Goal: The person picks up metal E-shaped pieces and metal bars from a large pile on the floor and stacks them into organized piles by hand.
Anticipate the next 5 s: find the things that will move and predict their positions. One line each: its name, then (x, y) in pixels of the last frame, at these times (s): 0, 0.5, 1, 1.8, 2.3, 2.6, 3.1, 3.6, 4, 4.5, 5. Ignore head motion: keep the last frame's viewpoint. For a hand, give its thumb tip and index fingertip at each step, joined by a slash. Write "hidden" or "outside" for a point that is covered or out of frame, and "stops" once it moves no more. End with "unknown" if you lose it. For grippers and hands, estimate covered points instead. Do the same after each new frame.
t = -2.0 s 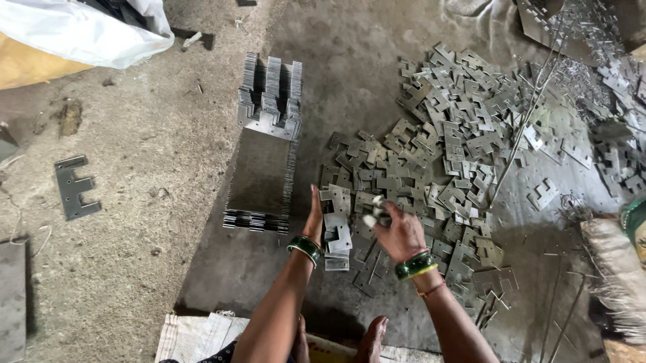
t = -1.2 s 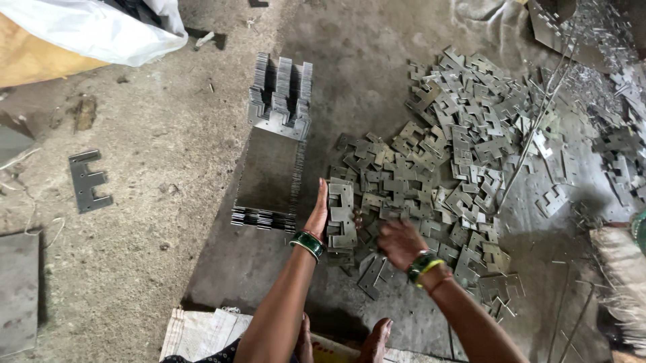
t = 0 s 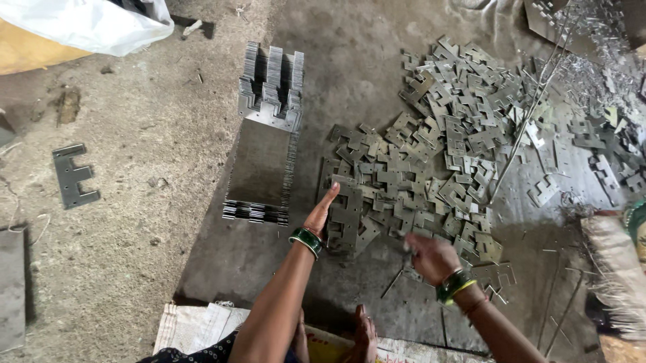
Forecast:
bunch of E-shaped metal plates: (344, 215) (338, 216) (337, 216) (335, 200) (366, 258) (350, 256) (343, 241) (349, 242) (366, 245) (336, 210) (262, 121)
left hand: (337, 185)/(338, 183) (327, 182)/(327, 177) (327, 181)/(338, 186) (345, 206)/(337, 193) (348, 266)/(345, 254) (348, 265)/(336, 241) (326, 199)/(323, 191) (323, 195)/(335, 196) (352, 256)/(351, 226) (334, 227)/(341, 208) (259, 149)/(265, 108)
right hand: (411, 255)/(405, 247) (372, 247)/(358, 233) (389, 237)/(388, 225) (383, 234)/(386, 207) (360, 276)/(374, 238) (347, 269)/(352, 245) (344, 255)/(356, 229) (356, 257)/(378, 226) (359, 258)/(381, 226) (358, 262)/(386, 229) (360, 265)/(383, 235)

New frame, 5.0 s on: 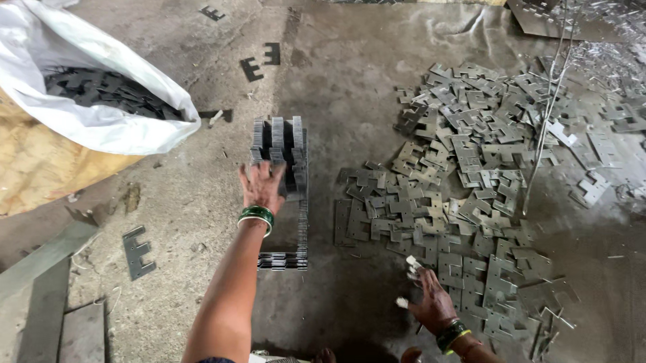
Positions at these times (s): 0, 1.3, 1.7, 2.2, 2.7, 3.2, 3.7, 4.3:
bunch of E-shaped metal plates: hidden hidden hidden hidden hidden (403, 304) (382, 267) (362, 252)
left hand: (281, 202)/(281, 167) (365, 191)/(368, 166) (361, 210)/(365, 183) (371, 266)/(370, 262) (374, 278)/(371, 262) (389, 307)/(402, 306) (394, 268)/(387, 251) (364, 232)/(362, 225)
right hand: (401, 301)/(420, 265) (444, 191)/(444, 183) (430, 202)/(423, 197) (440, 270)/(431, 259) (437, 283)/(426, 269) (440, 276)/(432, 261) (435, 257)/(432, 243) (410, 264)/(406, 244)

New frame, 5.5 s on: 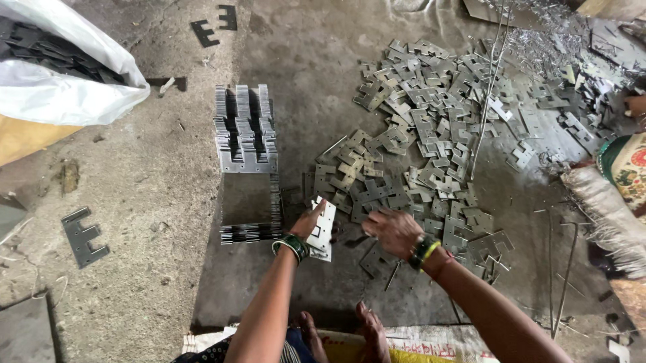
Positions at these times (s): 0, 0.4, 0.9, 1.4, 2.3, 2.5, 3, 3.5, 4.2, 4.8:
bunch of E-shaped metal plates: (322, 228) (335, 225) (329, 229) (330, 231) (334, 235) (336, 234) (337, 231) (334, 231) (340, 229) (341, 228)
E-shaped metal plate: (376, 262) (379, 265) (366, 210) hidden hidden hidden hidden hidden hidden hidden
left hand: (327, 192)/(330, 202) (321, 195)/(322, 199) (315, 191)/(316, 193) (318, 193)/(318, 198) (314, 196)/(317, 197) (323, 200)/(323, 203) (320, 198)/(317, 197) (316, 197)/(315, 201) (330, 198)/(330, 196) (337, 199)/(338, 199)
right hand: (380, 228)/(365, 225) (390, 250)/(378, 242) (378, 223)/(380, 207) (379, 224)/(366, 208) (376, 219)/(368, 203) (390, 213)/(407, 198) (380, 222)/(377, 204) (385, 211)/(379, 198) (400, 229)/(412, 219) (416, 222)/(421, 213)

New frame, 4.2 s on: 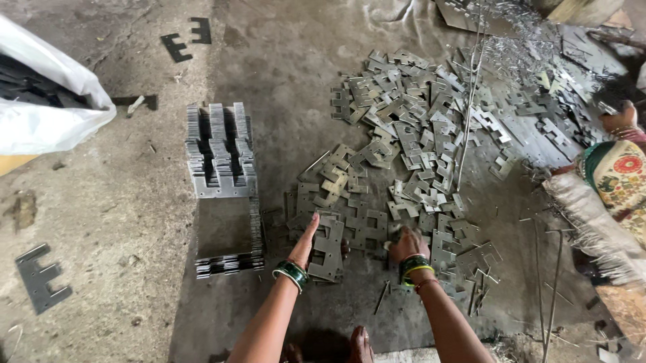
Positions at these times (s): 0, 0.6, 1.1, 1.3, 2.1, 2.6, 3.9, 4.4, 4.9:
bunch of E-shaped metal plates: (327, 247) (327, 245) (328, 245) (327, 243) (323, 240) (308, 221) (289, 192) (299, 207) (305, 207)
left hand: (315, 216)/(315, 212) (322, 216)/(324, 214) (320, 217)/(322, 216) (322, 216)/(323, 217) (315, 214)/(318, 213) (292, 199)/(298, 200) (256, 164)/(294, 169) (296, 180)/(305, 183) (298, 185)/(311, 190)
right hand: (388, 242)/(400, 230) (403, 234)/(409, 224) (380, 236)/(397, 220) (379, 233)/(395, 222) (368, 218)/(380, 203) (334, 217)/(322, 198) (342, 254)/(345, 236) (332, 256)/(340, 231) (350, 232)/(354, 218)

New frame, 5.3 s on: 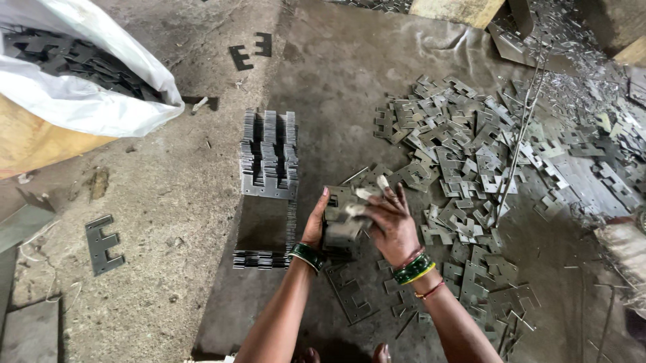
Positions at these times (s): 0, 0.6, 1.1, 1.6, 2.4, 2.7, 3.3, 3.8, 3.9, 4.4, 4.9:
bunch of E-shaped metal plates: (341, 222) (341, 217) (342, 217) (353, 228) (292, 202) (278, 198) (271, 170) (272, 171) (272, 173) (274, 166) (274, 173)
E-shaped metal plate: (351, 294) (348, 285) (409, 209) hidden hidden hidden hidden hidden hidden hidden hidden
left hand: (328, 195)/(348, 202) (340, 201)/(339, 199) (333, 197)/(337, 200) (357, 214)/(366, 213) (281, 220)/(286, 192) (262, 220)/(245, 164) (267, 191)/(237, 149) (240, 145)/(244, 151) (240, 147)/(245, 155) (260, 150)/(245, 141) (284, 258)/(284, 254)
right hand: (374, 219)/(361, 211) (349, 300)/(362, 273) (408, 236)/(403, 211) (382, 205)/(374, 180) (299, 223)/(314, 192) (299, 212)/(312, 181) (277, 200)/(301, 163) (277, 202)/(282, 159) (277, 201)/(279, 163) (285, 192)/(300, 156) (288, 203)/(274, 181)

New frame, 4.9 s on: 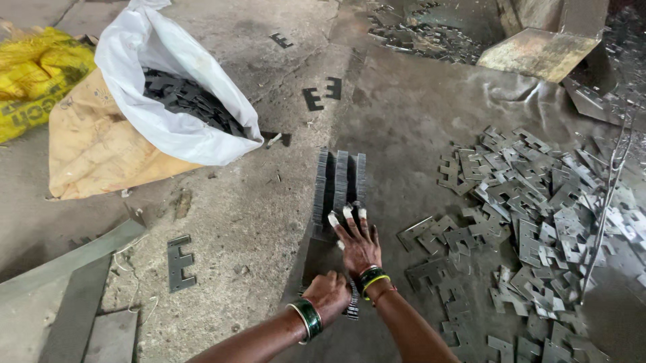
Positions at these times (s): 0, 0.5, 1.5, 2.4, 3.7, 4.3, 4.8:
small bunch of E-shaped metal plates: hidden hidden hidden (433, 359) (435, 322) (430, 318) (438, 332)
E-shaped metal plate: hidden hidden hidden hidden outside (463, 325) hidden
left hand: (336, 299)/(337, 294) (336, 285)/(334, 282) (397, 329)/(393, 311) outside/(416, 360) (426, 285)/(447, 311) (428, 287)/(432, 296) (430, 295)/(436, 315)
right hand: (345, 242)/(334, 219) (348, 242)/(342, 211) outside (564, 358)/(569, 340) outside (497, 350)/(491, 334) outside/(551, 342)

